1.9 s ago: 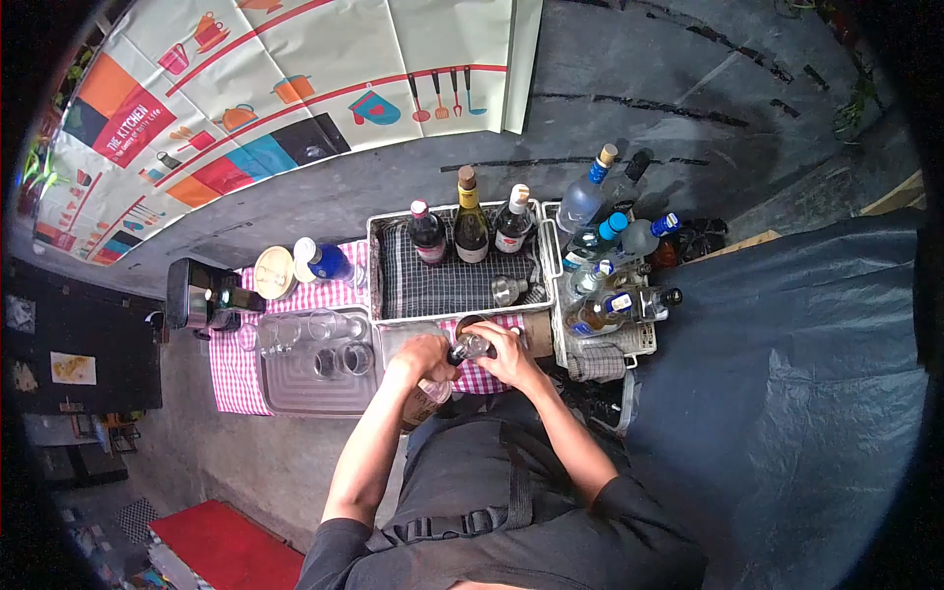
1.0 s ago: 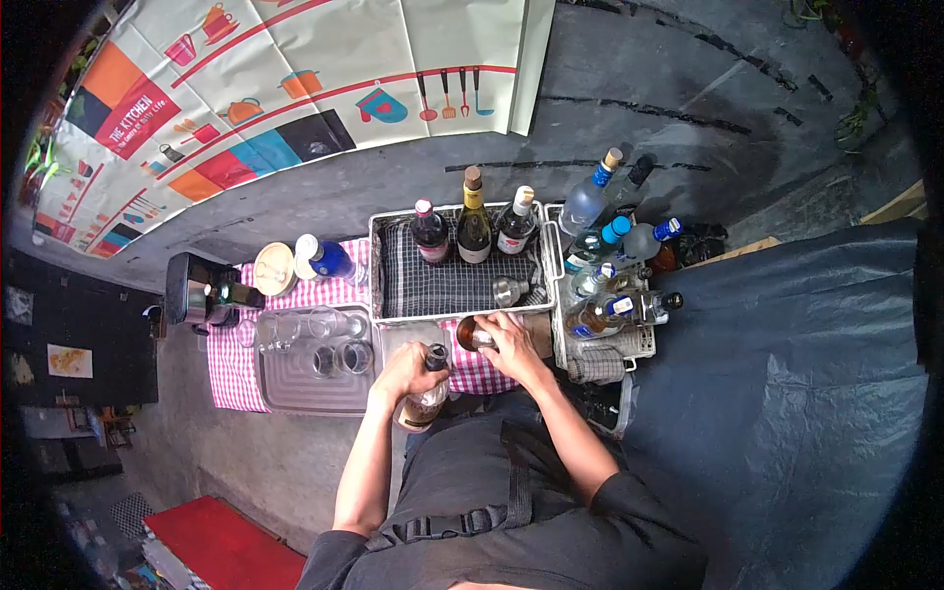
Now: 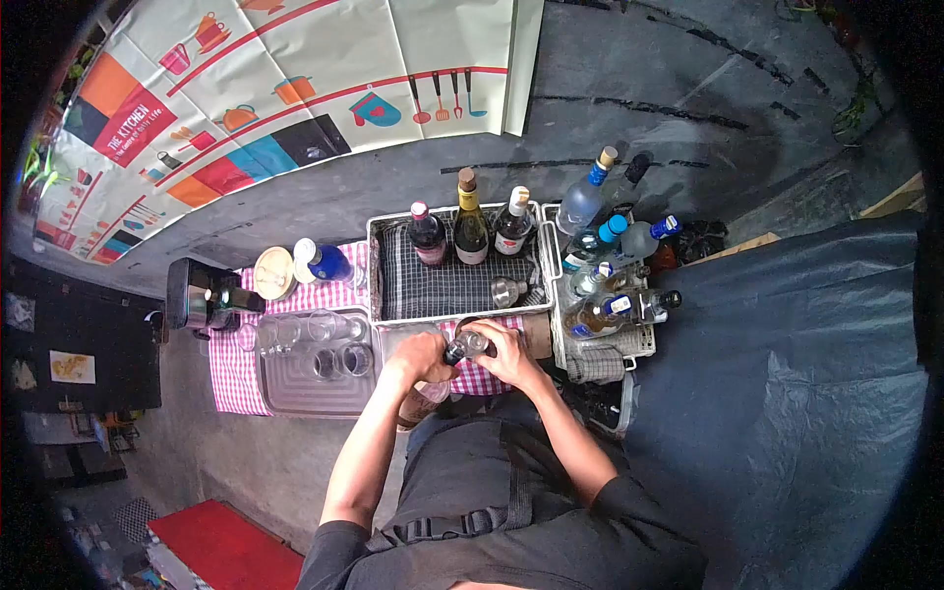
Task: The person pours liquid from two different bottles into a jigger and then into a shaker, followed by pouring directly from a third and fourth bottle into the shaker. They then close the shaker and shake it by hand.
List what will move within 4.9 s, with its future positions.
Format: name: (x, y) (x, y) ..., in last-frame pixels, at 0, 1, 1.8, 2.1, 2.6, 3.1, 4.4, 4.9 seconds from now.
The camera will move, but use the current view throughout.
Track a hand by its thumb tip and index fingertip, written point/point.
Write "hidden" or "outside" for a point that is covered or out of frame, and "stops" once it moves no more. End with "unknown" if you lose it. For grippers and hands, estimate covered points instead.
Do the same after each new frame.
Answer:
clear liquor bottle with tan label: (423, 395) (425, 394) (425, 394) (425, 394) (426, 394) (423, 396) (407, 401) (399, 400)
small glass jigger: (474, 342) (475, 344) (476, 344) (475, 344) (475, 345) (476, 342) (478, 336) (426, 296)
left hand: (453, 373)/(437, 360) (446, 376)/(437, 360) (447, 379)/(439, 362) (447, 378)/(438, 360) (447, 376)/(438, 363) (450, 373)/(435, 361) (412, 374)/(413, 370) (397, 381)/(398, 375)
right hand: (480, 356)/(466, 329) (477, 356)/(466, 329) (478, 357)/(466, 330) (474, 358)/(466, 331) (474, 359)/(465, 332) (472, 362)/(470, 328) (484, 345)/(473, 311) (430, 312)/(423, 285)

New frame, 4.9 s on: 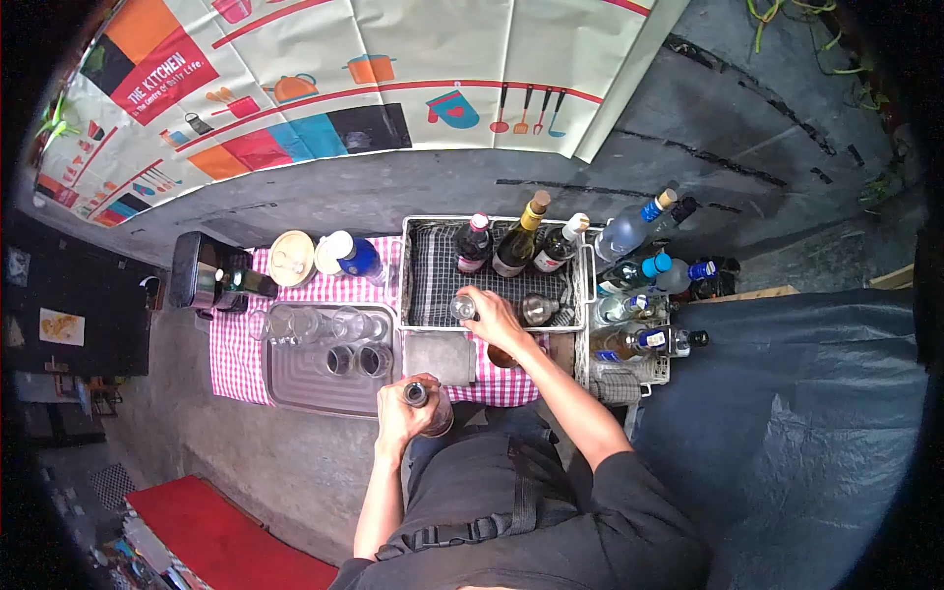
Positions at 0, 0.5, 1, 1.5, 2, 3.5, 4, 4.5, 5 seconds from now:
clear liquor bottle with tan label: (432, 413) (425, 415) (413, 419) (402, 429) (400, 424) (434, 450) (410, 463) stops
small glass jigger: (465, 307) (456, 300) (434, 361) (434, 334) (462, 302) stops
brown-topped cork stopper: hidden hidden (539, 352) (539, 352) (539, 352) (439, 440) (400, 459) (399, 461) (390, 427)
left hand: (432, 393)/(433, 387) (422, 392)/(422, 387) (407, 395)/(406, 390) (393, 407)/(392, 402) (395, 401)/(395, 396) (460, 445)/(445, 432) (422, 460)/(410, 449) stops
right hand: (465, 323)/(462, 295) (458, 312)/(454, 287) (443, 372)/(429, 346) (427, 344)/(432, 316) (453, 318)/(465, 289) (466, 446)/(438, 417) (399, 462)/(400, 443) (361, 421)/(394, 422) (375, 409)/(398, 421)

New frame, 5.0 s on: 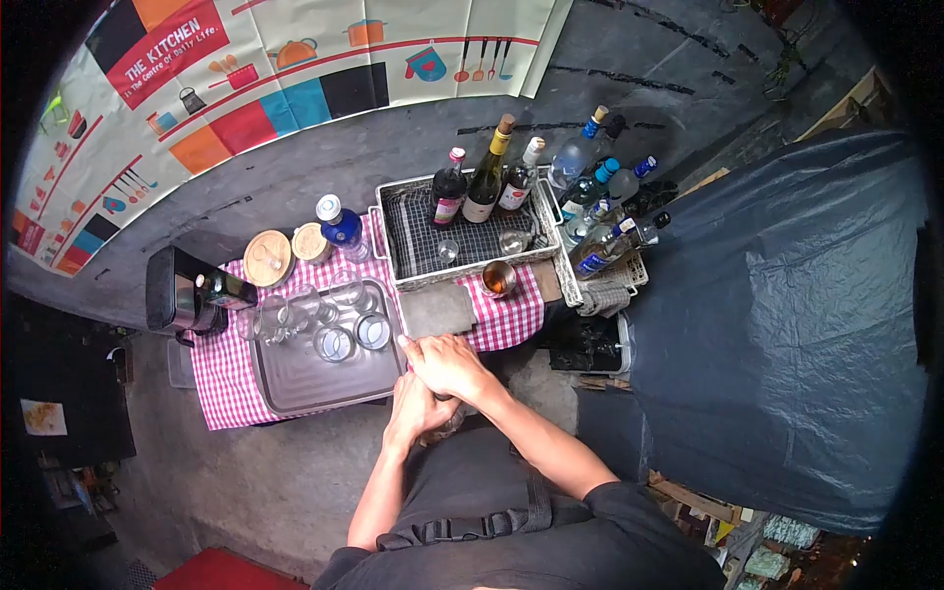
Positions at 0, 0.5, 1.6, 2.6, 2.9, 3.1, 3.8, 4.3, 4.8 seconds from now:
clear liquor bottle with tan label: (440, 417) (433, 351) (404, 204) stops
steel shaker cup: (499, 277) (499, 277) (499, 277) (499, 277) (499, 277) (499, 277) (498, 282) (498, 306) (476, 379)
steel shaker lid: (515, 242) (515, 242) (515, 242) (511, 242) (510, 234) (524, 236) (540, 265) (513, 303) (490, 378)
brown-topped cork stopper: (424, 350) (408, 305) (396, 169) stops
left hand: (459, 393)/(446, 383) (440, 309)/(441, 304) (414, 176)/(417, 162) (419, 196)/(403, 168) (414, 198)/(388, 172) (371, 230)/(366, 228) (510, 296)/(480, 271) (515, 330)/(489, 290) (492, 394)/(473, 359)
right hand: (402, 340)/(423, 358) (511, 305)/(488, 325) (512, 236)/(526, 222) (499, 226)/(518, 229) (509, 212)/(517, 222) (533, 214)/(523, 217) (552, 257)/(555, 243) (508, 330)/(525, 279) (470, 402)/(488, 356)

